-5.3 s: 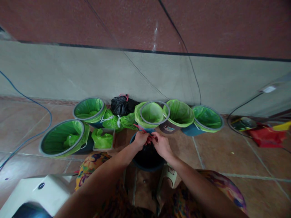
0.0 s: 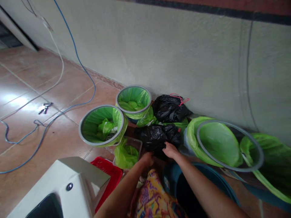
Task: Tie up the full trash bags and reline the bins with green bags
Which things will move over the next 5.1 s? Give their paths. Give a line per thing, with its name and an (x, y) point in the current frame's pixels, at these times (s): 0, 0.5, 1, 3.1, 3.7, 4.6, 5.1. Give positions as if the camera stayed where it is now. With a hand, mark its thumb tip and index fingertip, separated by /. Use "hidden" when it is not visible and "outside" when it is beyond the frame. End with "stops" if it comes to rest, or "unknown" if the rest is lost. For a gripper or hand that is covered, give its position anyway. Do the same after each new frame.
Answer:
green plastic bag: (126, 155) (124, 156) (133, 151) (132, 163) (174, 155) outside (216, 213)
right hand: (164, 149)/(164, 144) (132, 168)/(127, 163) (145, 150)/(146, 149) (137, 150)/(141, 141) (258, 175)/(269, 159) outside outside

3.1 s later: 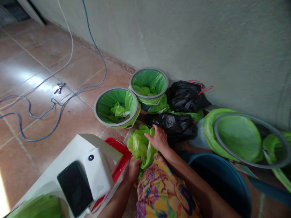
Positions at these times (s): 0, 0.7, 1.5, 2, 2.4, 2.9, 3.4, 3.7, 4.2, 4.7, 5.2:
green plastic bag: (142, 145) (191, 142) outside (223, 197) (206, 183) (211, 191) (212, 189) (211, 194) (193, 173) (206, 192) (210, 196)
left hand: (142, 161)/(143, 158) (152, 154)/(153, 155) outside (249, 183)/(243, 186) (222, 171)/(220, 170) (210, 184)/(208, 179) (210, 177)/(207, 171) (229, 173)/(221, 177) (196, 145)/(192, 140) (245, 175)/(246, 171) (259, 184)/(258, 181)
right hand: (148, 134)/(152, 126) outside outside outside unknown

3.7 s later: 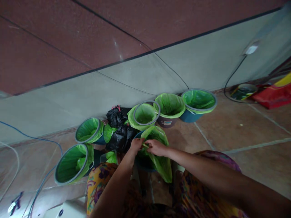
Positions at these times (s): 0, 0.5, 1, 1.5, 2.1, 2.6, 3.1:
green plastic bag: (157, 154) (146, 153) (151, 156) (152, 156) (149, 156) (150, 151) (149, 154)
left hand: (143, 138)/(144, 143) (123, 140)/(124, 139) (136, 136)/(138, 133) (136, 136)/(139, 134) (130, 136)/(131, 134) (127, 140)/(129, 138) (125, 146)/(126, 144)
right hand: (148, 151)/(144, 147) (163, 152)/(162, 150) (151, 143)/(147, 135) (146, 145)/(142, 139) (150, 141)/(149, 142) (164, 130)/(163, 131) unknown

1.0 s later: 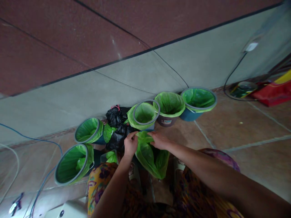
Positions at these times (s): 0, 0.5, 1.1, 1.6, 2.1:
left hand: (136, 136)/(138, 133) (136, 136)/(139, 134) (130, 136)/(131, 135) (127, 140)/(129, 138) (125, 146)/(126, 144)
right hand: (151, 142)/(147, 135) (146, 145)/(142, 139) (150, 141)/(149, 141) (164, 129)/(163, 130) unknown

